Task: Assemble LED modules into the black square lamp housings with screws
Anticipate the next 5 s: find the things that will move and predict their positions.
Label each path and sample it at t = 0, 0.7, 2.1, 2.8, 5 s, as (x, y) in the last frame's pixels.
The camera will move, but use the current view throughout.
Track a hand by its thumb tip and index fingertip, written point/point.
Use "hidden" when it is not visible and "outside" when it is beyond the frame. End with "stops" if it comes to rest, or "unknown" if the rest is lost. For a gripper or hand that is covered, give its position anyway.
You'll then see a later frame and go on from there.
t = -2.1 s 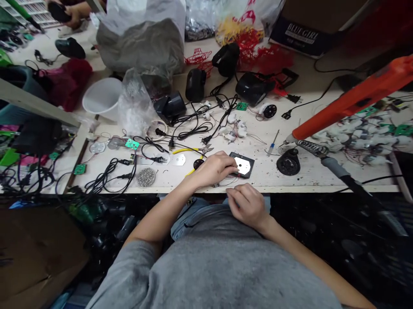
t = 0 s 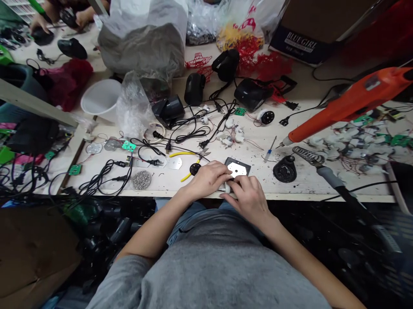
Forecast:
orange electric screwdriver: (347, 104) (347, 104) hidden hidden (316, 143)
left hand: (230, 175)/(229, 178) (232, 178)/(230, 180) (231, 179)/(231, 177) (238, 186)/(239, 186) (238, 173)/(235, 177)
right hand: (222, 192)/(228, 184) (241, 170)/(235, 164) unknown

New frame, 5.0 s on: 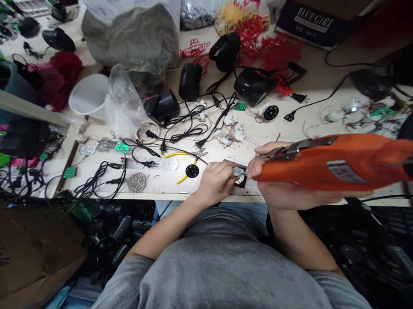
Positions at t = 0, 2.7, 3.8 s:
orange electric screwdriver: (329, 165) (275, 155) (356, 181)
left hand: (237, 176)/(233, 180) (235, 176)/(233, 168) (237, 177)/(235, 154)
right hand: (357, 201)/(263, 153) (286, 173)/(229, 151) (407, 217)/(284, 155)

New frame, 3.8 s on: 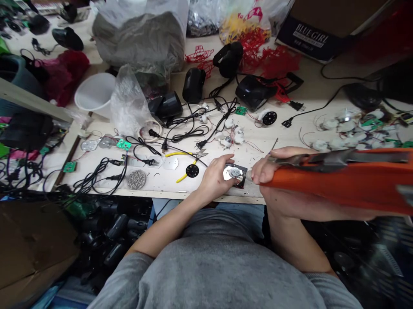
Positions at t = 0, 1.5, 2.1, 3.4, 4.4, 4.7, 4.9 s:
orange electric screwdriver: (342, 179) (271, 156) (311, 167) (308, 165) (289, 161) (278, 167) (273, 162)
right hand: (384, 210)/(279, 155) (299, 170)/(232, 152) (348, 184)/(260, 155) (328, 181)/(260, 156) (299, 182)/(240, 152) (291, 184)/(231, 158) (290, 174)/(228, 156)

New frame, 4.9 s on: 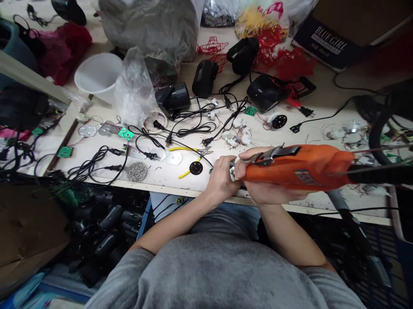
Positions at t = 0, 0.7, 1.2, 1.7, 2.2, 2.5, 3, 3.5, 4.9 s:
orange electric screwdriver: (297, 168) (271, 135) (269, 138) (332, 155) (314, 157) (323, 159) (319, 177) (380, 181) (361, 179)
white LED module with wired green board: (233, 172) (233, 173) (234, 172) (237, 174) (236, 175) (236, 174) (242, 175) (226, 164) (237, 181)
left hand: (238, 178)/(239, 156) (241, 178)/(233, 165) (241, 178)/(233, 166) (244, 185)/(239, 164) (244, 185)/(238, 164) (244, 186)/(239, 165) (237, 175)/(242, 172) (224, 163)/(222, 153) (237, 197)/(234, 176)
right hand: (315, 182)/(244, 156) (310, 139)/(228, 146) (302, 140)/(228, 151) (381, 179)/(268, 152) (363, 174)/(257, 158) (387, 180)/(269, 156) (370, 199)/(268, 167) outside/(296, 158) outside/(301, 165)

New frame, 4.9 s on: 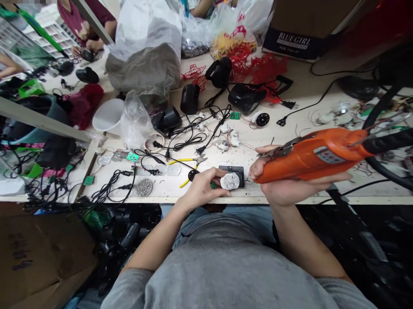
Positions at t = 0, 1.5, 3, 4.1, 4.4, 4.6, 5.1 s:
orange electric screwdriver: (311, 157) (303, 178) (294, 207) (299, 196) (304, 182) (310, 173) (305, 154)
black perforated round disc: (192, 175) (192, 175) (192, 175) (193, 177) (223, 176) (233, 174) (233, 173)
left hand: (233, 196)/(227, 177) (217, 183)/(212, 177) (229, 204)/(236, 200) (189, 183)/(193, 171) (219, 185)/(216, 165) (232, 181)/(232, 164) (230, 181)/(231, 165)
right hand: (359, 173)/(266, 155) (266, 180)/(263, 170) (310, 226)/(270, 188) (316, 208)/(282, 179) (335, 186)/(300, 159) (323, 179)/(296, 155) (284, 159)/(270, 146)

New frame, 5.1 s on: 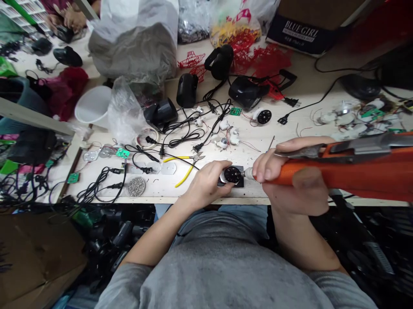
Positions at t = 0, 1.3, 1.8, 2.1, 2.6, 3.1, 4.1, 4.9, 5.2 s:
orange electric screwdriver: (342, 170) hidden hidden (329, 151) (364, 91) stops
white LED module with wired green board: (225, 176) (223, 177) (222, 178) (227, 179) (226, 171) (277, 185) (204, 213) hidden hidden
black perforated round disc: (232, 174) (229, 177) (229, 177) (227, 176) (221, 166) (292, 184) (209, 215) hidden hidden
black power cord with plug: (176, 158) (176, 158) (176, 158) (176, 158) (176, 158) (154, 161) hidden (168, 229) (168, 229)
left hand: (229, 181)/(231, 166) (233, 185)/(230, 170) (234, 185)/(230, 169) (237, 188)/(228, 169) (232, 186)/(226, 154) (152, 150)/(160, 149) unknown

